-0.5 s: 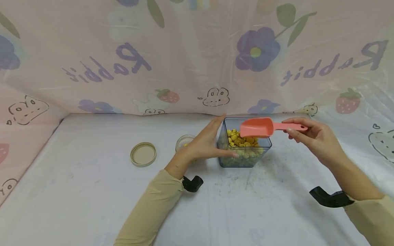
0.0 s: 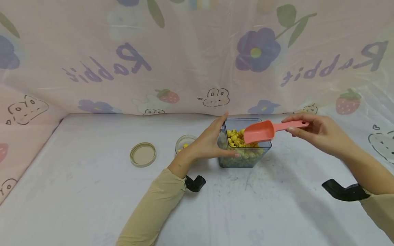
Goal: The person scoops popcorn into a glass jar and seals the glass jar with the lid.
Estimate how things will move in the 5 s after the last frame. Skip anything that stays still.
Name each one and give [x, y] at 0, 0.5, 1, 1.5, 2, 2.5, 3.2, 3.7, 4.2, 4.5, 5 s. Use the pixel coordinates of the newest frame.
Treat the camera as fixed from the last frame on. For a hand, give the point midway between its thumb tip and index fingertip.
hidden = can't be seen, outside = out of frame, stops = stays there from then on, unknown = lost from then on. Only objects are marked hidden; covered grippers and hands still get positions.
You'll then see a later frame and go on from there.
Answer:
pink plastic scoop: [268, 130] [269, 128] [265, 129] [264, 130] [263, 131] [258, 134] [252, 137] [250, 135] [253, 135] stops
right hand: [290, 127] [289, 123] [279, 123] [279, 126] [278, 126] [273, 130] [267, 135] [266, 135] [268, 133] stops

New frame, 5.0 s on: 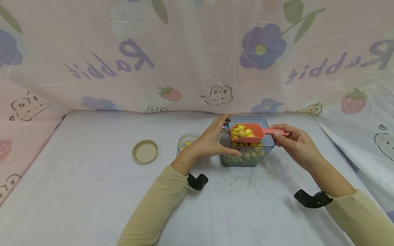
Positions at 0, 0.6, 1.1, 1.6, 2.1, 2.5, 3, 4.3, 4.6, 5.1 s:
pink plastic scoop: [259, 133] [263, 127] [264, 125] [263, 123] [258, 120] [253, 118] [240, 116] [217, 123] [216, 126] [216, 128]
left hand: [239, 133] [239, 133] [239, 133] [234, 133] [225, 133] [214, 132] [201, 136] [193, 145] stops
right hand: [274, 133] [279, 130] [282, 127] [281, 125] [277, 122] [272, 119] [259, 115] [233, 120] [232, 122] [231, 124]

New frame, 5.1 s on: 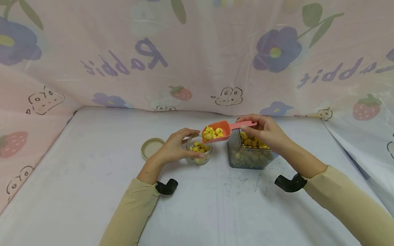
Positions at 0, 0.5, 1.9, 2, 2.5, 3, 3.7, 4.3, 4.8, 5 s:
pink plastic scoop: [226, 129] [224, 132] [236, 126] [239, 125] [247, 124] [256, 123] [272, 124] [279, 122] [278, 124] [276, 126]
left hand: [202, 145] [202, 145] [203, 145] [203, 145] [203, 145] [211, 139] [229, 133] [239, 132] [246, 133] [247, 132]
right hand: [241, 125] [240, 128] [255, 123] [257, 122] [267, 123] [277, 124] [293, 125] [303, 124] [299, 123] [298, 125]

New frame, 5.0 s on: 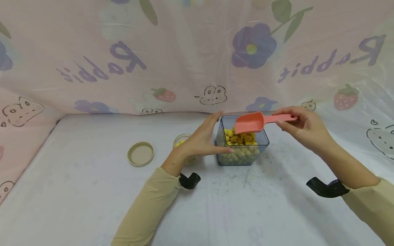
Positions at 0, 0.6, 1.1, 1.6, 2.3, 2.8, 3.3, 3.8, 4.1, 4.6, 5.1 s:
pink plastic scoop: [259, 122] [256, 125] [252, 129] [249, 129] [244, 132] [246, 134] [249, 134] [252, 132] [252, 131] [252, 129] [250, 127]
right hand: [279, 120] [273, 123] [266, 126] [263, 127] [258, 130] [261, 133] [265, 132] [269, 132] [269, 132] [270, 132] [268, 129]

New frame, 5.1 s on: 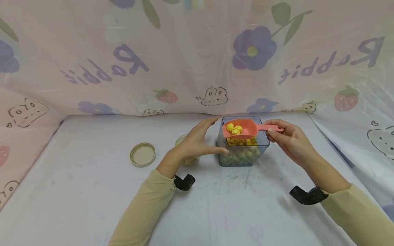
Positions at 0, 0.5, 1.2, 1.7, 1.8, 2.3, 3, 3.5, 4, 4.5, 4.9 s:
pink plastic scoop: [251, 128] [250, 125] [239, 123] [227, 125] [226, 125] [219, 127] [215, 129] [212, 132] [211, 134] [212, 134] [215, 131]
left hand: [226, 134] [213, 135] [202, 138] [195, 142] [194, 143] [191, 146] stops
right hand: [268, 130] [267, 126] [256, 123] [245, 123] [243, 123] [235, 123] [229, 125] [228, 127] [226, 129] [227, 129] [231, 126]

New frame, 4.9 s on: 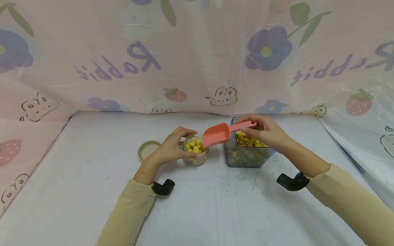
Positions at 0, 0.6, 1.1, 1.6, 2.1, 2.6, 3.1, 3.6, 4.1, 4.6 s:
pink plastic scoop: [225, 132] [235, 127] [248, 124] [260, 124] [270, 126] [272, 129] [272, 130] [272, 130] [271, 128] [263, 135]
left hand: [199, 145] [200, 145] [211, 138] [221, 135] [231, 133] [240, 134] stops
right hand: [241, 127] [254, 124] [268, 123] [281, 124] [291, 127] [292, 128] [290, 127] [289, 124] [287, 124] [279, 132]

